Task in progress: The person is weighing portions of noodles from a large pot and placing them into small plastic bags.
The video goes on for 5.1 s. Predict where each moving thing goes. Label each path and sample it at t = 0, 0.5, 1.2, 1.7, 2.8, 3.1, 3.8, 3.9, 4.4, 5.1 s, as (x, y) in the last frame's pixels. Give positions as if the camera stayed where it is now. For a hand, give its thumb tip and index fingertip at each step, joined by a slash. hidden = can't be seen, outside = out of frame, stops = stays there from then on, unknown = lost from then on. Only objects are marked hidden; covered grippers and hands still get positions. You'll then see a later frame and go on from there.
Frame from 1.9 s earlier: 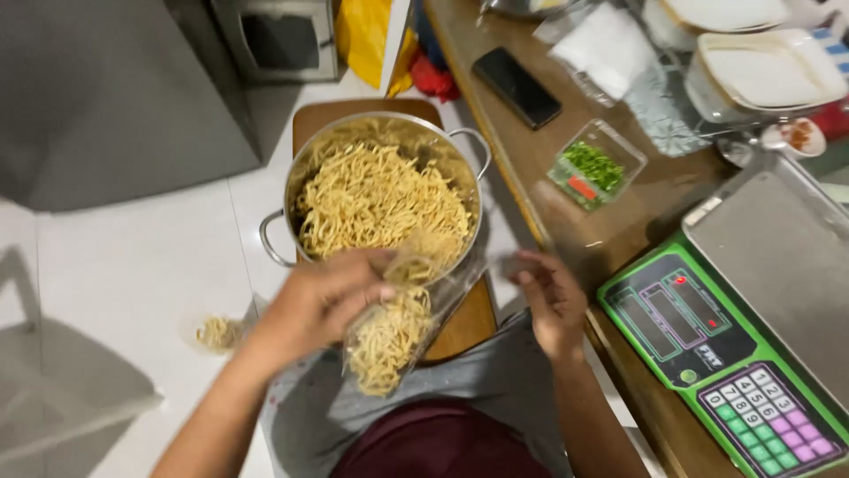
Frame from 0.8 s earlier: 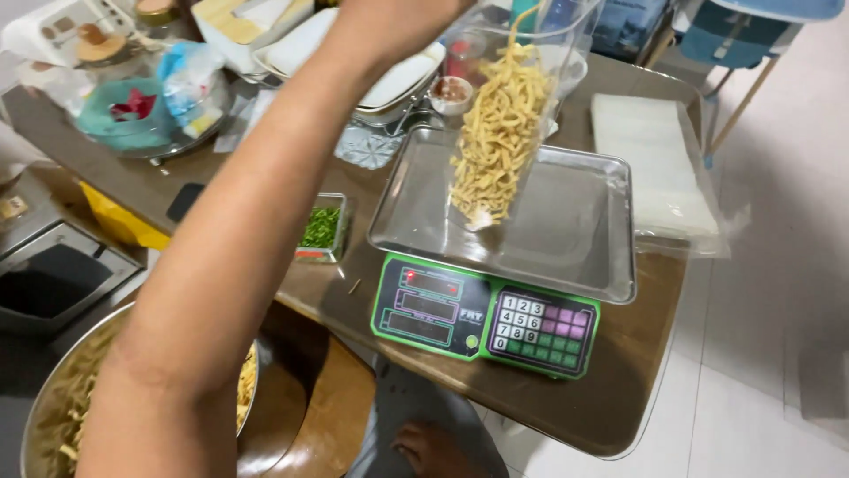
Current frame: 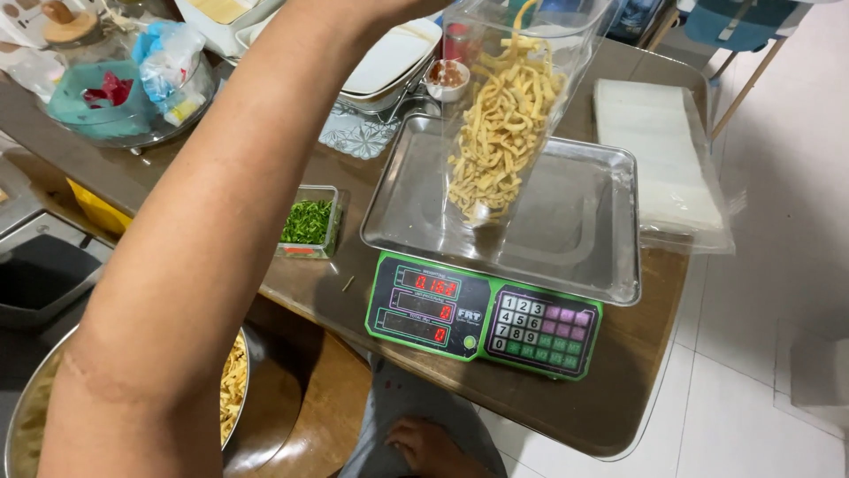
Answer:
clear plastic bag of noodles: (491, 143) (478, 159) stops
small handful of yellow noodles: hidden hidden hidden hidden (161, 333) (333, 231) (412, 218) stops
short curved noodle piece: hidden hidden hidden hidden hidden hidden (352, 379) (347, 366) (412, 328) (587, 222)
right hand: (397, 446)/(386, 444) (399, 446)/(388, 447) (390, 440)/(384, 439) (388, 438)/(383, 438) (388, 444)/(378, 444) (389, 446)/(383, 444) (346, 384)/(347, 377) (343, 390)/(343, 387) (408, 399)/(398, 393) (476, 311)/(473, 301)

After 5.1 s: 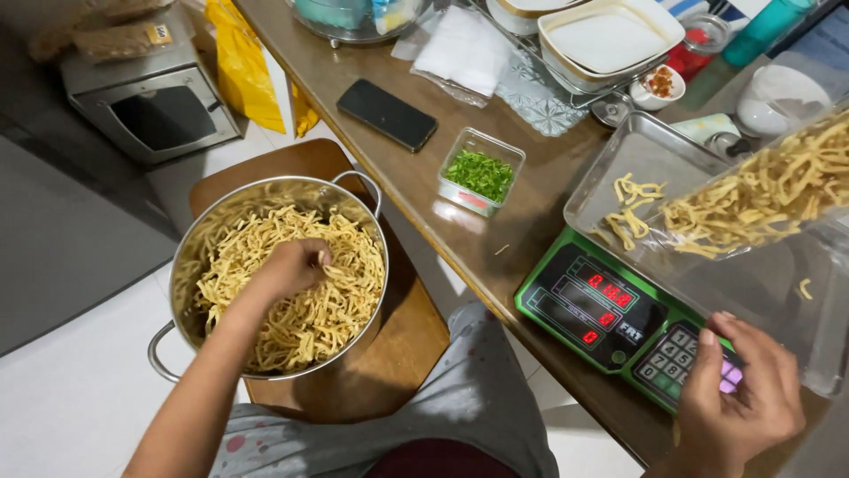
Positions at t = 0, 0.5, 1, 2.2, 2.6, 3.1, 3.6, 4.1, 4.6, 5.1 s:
small handful of yellow noodles: (322, 266) (347, 199) (633, 188) (635, 205) (635, 205) (635, 205) (635, 205) (635, 205) (635, 205) hidden
small handful of yellow noodles: hidden hidden hidden hidden hidden hidden hidden (300, 260) (521, 165) (637, 186)
left hand: (323, 278)/(330, 275) (333, 204)/(335, 187) (619, 184)/(634, 166) (335, 326)/(342, 268) (352, 322)/(366, 293) (333, 317)/(345, 293) (322, 306)/(329, 307) (298, 263)/(306, 254) (520, 164)/(535, 160) (621, 178)/(670, 172)
right hand: (715, 329)/(723, 318) (746, 354)/(748, 345) (801, 420)/(823, 408) (767, 390)/(777, 378) (744, 376)/(745, 361) (732, 370)/(732, 357) (547, 425)/(523, 412) (516, 422)/(500, 424) (507, 432)/(500, 429) (519, 432)/(506, 428)

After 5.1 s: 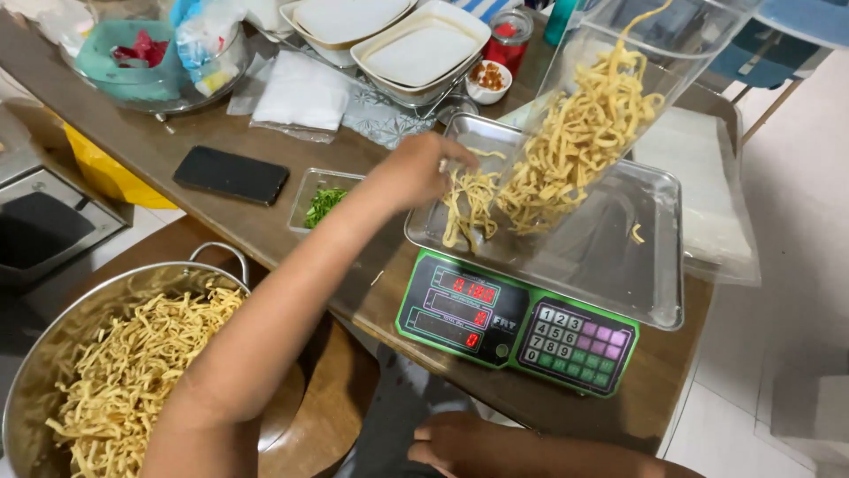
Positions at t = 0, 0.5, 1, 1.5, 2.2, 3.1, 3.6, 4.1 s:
left hand: (435, 189)/(477, 171) (209, 309)/(209, 293) (173, 424)/(173, 390) (29, 409)/outside (3, 438)/outside (0, 441)/outside outside (6, 443)/outside
right hand: (431, 461)/(420, 460) (423, 462)/(410, 462) (406, 466)/(398, 466) (184, 413)/(158, 386) (103, 459)/(57, 447) (119, 422)/(92, 420) (117, 448)/(97, 429) (113, 455)/(86, 441)

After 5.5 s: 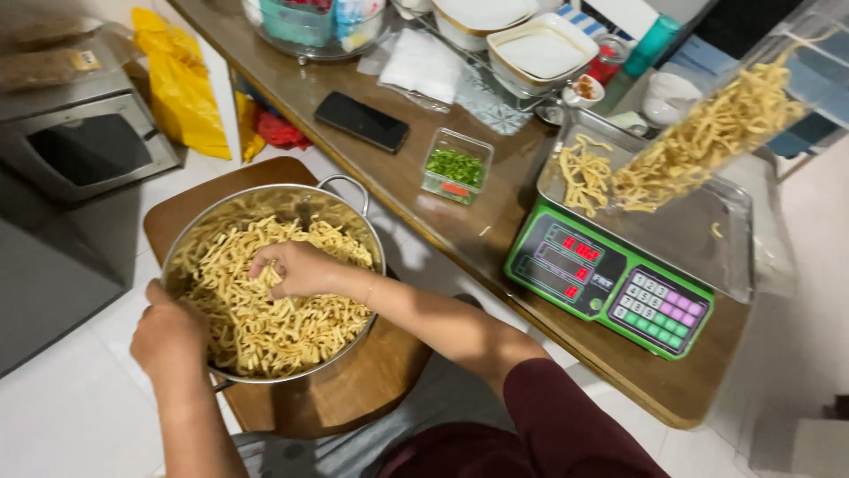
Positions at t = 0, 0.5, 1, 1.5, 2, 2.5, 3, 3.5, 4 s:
small handful of yellow noodles: (269, 276) (287, 260) (553, 117) (585, 158) (577, 173) stops
right hand: (269, 297)/(255, 281) (290, 279)/(273, 262) (550, 114)/(536, 92) (599, 138)/(602, 128) (587, 63)/(572, 42) (318, 279)/(303, 271) (307, 297)/(292, 293) (287, 268)/(273, 269) (284, 283)/(269, 275)

